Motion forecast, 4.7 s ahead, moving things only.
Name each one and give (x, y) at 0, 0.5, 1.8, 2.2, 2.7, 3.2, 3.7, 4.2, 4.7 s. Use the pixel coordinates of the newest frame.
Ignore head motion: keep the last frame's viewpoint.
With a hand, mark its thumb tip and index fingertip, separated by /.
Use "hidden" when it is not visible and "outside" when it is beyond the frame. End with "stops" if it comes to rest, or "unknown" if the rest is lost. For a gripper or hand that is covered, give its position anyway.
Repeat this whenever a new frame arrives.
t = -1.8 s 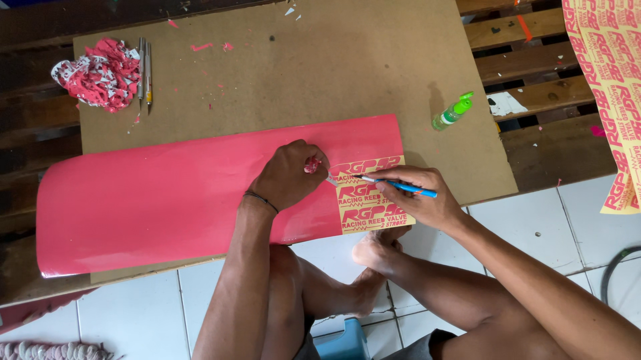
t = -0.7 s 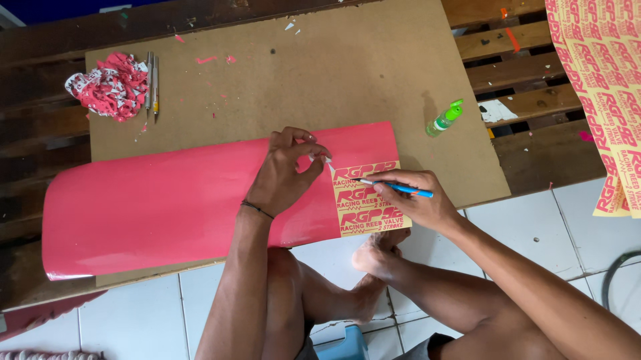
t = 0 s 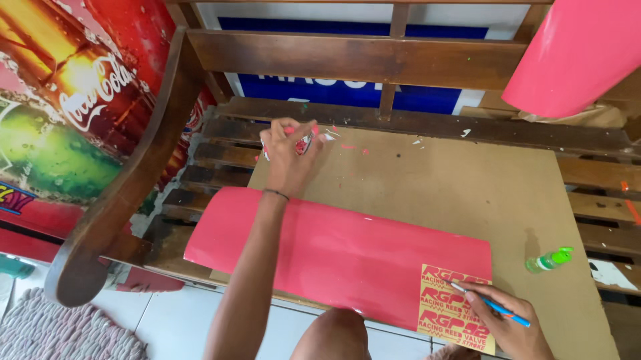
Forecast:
blue craft knife: (490, 303) (480, 292) (479, 292) (481, 294) (482, 294) (487, 290) (540, 281) outside (591, 286)
left hand: (322, 136)/(319, 125) (251, 130)/(257, 127) (257, 127)/(256, 127) (256, 128)/(258, 130) (252, 123)/(253, 131) (247, 118)/(252, 122) (345, 115)/(348, 111) (469, 217)/(473, 200) (433, 232)/(423, 228)
right hand: (470, 300)/(462, 289) (461, 292)/(452, 280) (461, 289)/(451, 277) (462, 289)/(449, 278) (464, 290)/(452, 279) (468, 284)/(455, 275) (519, 264)/(503, 251) outside/(602, 273) (573, 264)/(579, 246)

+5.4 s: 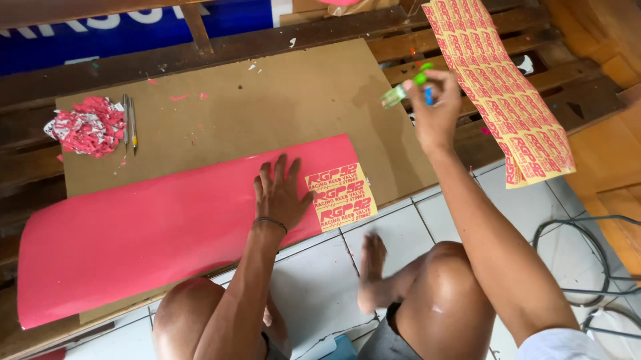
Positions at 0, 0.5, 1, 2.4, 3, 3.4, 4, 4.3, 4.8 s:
blue craft knife: (429, 95) (418, 133) (418, 154) (318, 178) (359, 185) (316, 171) (324, 182) (359, 176) (433, 172)
small green flip-cap bottle: (404, 90) (399, 126) (396, 134) stops
left hand: (311, 195)/(297, 163) (318, 222)/(300, 171) (313, 230)/(298, 172) (314, 230)/(291, 175) (314, 230)/(290, 175) stops
right hand: (411, 81)/(430, 73) (392, 126)/(409, 108) (413, 135)/(416, 112) (322, 177)/(301, 164) (365, 189)/(352, 167) (324, 172)/(306, 159) (337, 181)/(311, 163) (368, 181)/(353, 162) (430, 158)/(410, 141)

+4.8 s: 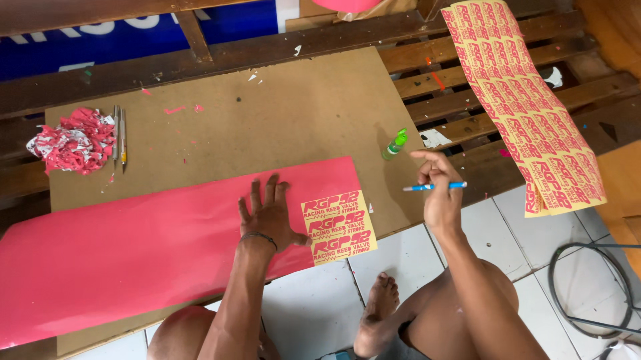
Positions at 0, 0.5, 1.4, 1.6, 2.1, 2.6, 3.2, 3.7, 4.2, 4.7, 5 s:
blue craft knife: (435, 186) (402, 168) (391, 168) (392, 167) (394, 167) (393, 166) (391, 166) (402, 168) (402, 169) (391, 179) (391, 178)
left hand: (308, 246)/(287, 190) (349, 196)/(347, 177) (340, 197)/(344, 182) (340, 197)/(343, 181) (340, 197)/(345, 182) (345, 189)/(347, 179) (344, 190)/(346, 179) (343, 190)/(350, 169) (344, 190)/(349, 186) (343, 188)/(344, 188) (339, 188)/(340, 188)
right hand: (432, 172)/(411, 155) (376, 167)/(378, 164) (366, 164)/(367, 169) (366, 164)/(367, 169) (371, 163)/(370, 169) (370, 162)/(369, 170) (367, 163)/(367, 170) (379, 162)/(376, 171) (380, 162)/(376, 171) (368, 173)/(365, 178) (369, 175)/(364, 180)

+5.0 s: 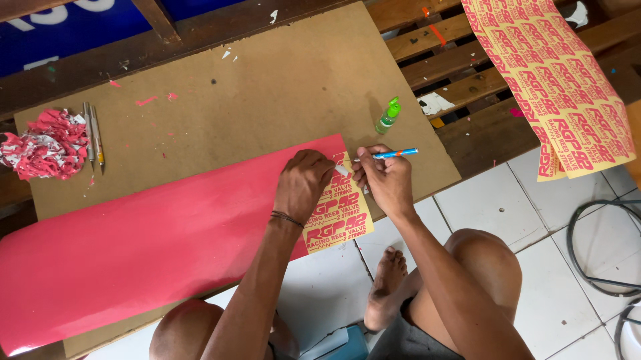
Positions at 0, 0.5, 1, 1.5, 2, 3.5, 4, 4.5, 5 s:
blue craft knife: (385, 155) (379, 154) (376, 157) (383, 154) (381, 159) (371, 162) stops
crumpled strip of pink and white vinyl: (340, 170) (338, 170) (338, 171) (334, 172) (335, 173) (322, 174) (318, 172) (313, 171) (310, 167)
left hand: (331, 169)/(332, 169) (329, 171)/(331, 169) (328, 172)/(330, 170) (328, 172)/(325, 172) (333, 169)/(323, 173) (311, 170)/(319, 164) (310, 171)/(318, 167) (311, 173)/(317, 176) (322, 170)/(310, 171)
right hand: (360, 153)/(356, 158) (353, 152)/(351, 155) (350, 157)/(347, 161) (356, 151)/(354, 156) (355, 155)/(353, 160) (347, 161)/(345, 161) stops

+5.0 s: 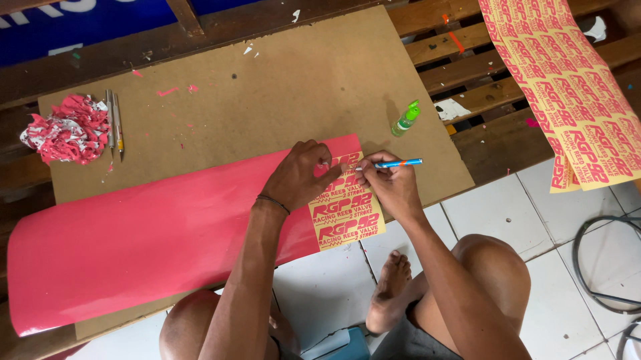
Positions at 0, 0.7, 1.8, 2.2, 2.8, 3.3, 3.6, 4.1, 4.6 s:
blue craft knife: (389, 164) (387, 166) (376, 173) (374, 175) (374, 176) (377, 175) (375, 173) (372, 176) (370, 176)
left hand: (339, 168)/(326, 169) (324, 171)/(327, 157) (319, 173)/(325, 157) (317, 175)/(325, 159) (316, 174)/(324, 159) (314, 175)/(319, 161) (313, 178)/(318, 164) (308, 179)/(314, 162) (307, 178)/(312, 163)
right hand: (363, 164)/(360, 165) (361, 166)/(359, 166) (352, 175)/(347, 172) (350, 177)/(347, 173) (351, 178)/(347, 174) (353, 173)/(348, 169) (352, 172)/(348, 167) (347, 175)/(344, 170) (345, 178)/(342, 170)

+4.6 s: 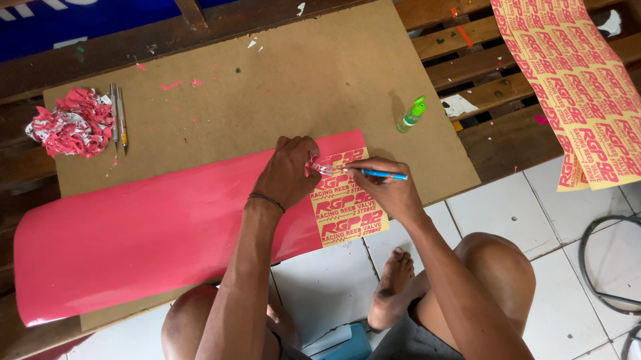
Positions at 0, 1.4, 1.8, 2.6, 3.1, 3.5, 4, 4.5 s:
crumpled strip of pink and white vinyl: (319, 168) (314, 164) (315, 165) (312, 172) (311, 173) stops
left hand: (311, 174)/(316, 159) (304, 171)/(308, 157) (304, 171)/(310, 156) (307, 182)/(308, 168) (306, 181)/(305, 169) (307, 179)/(305, 166) (302, 181)/(300, 171) (301, 181)/(300, 170)

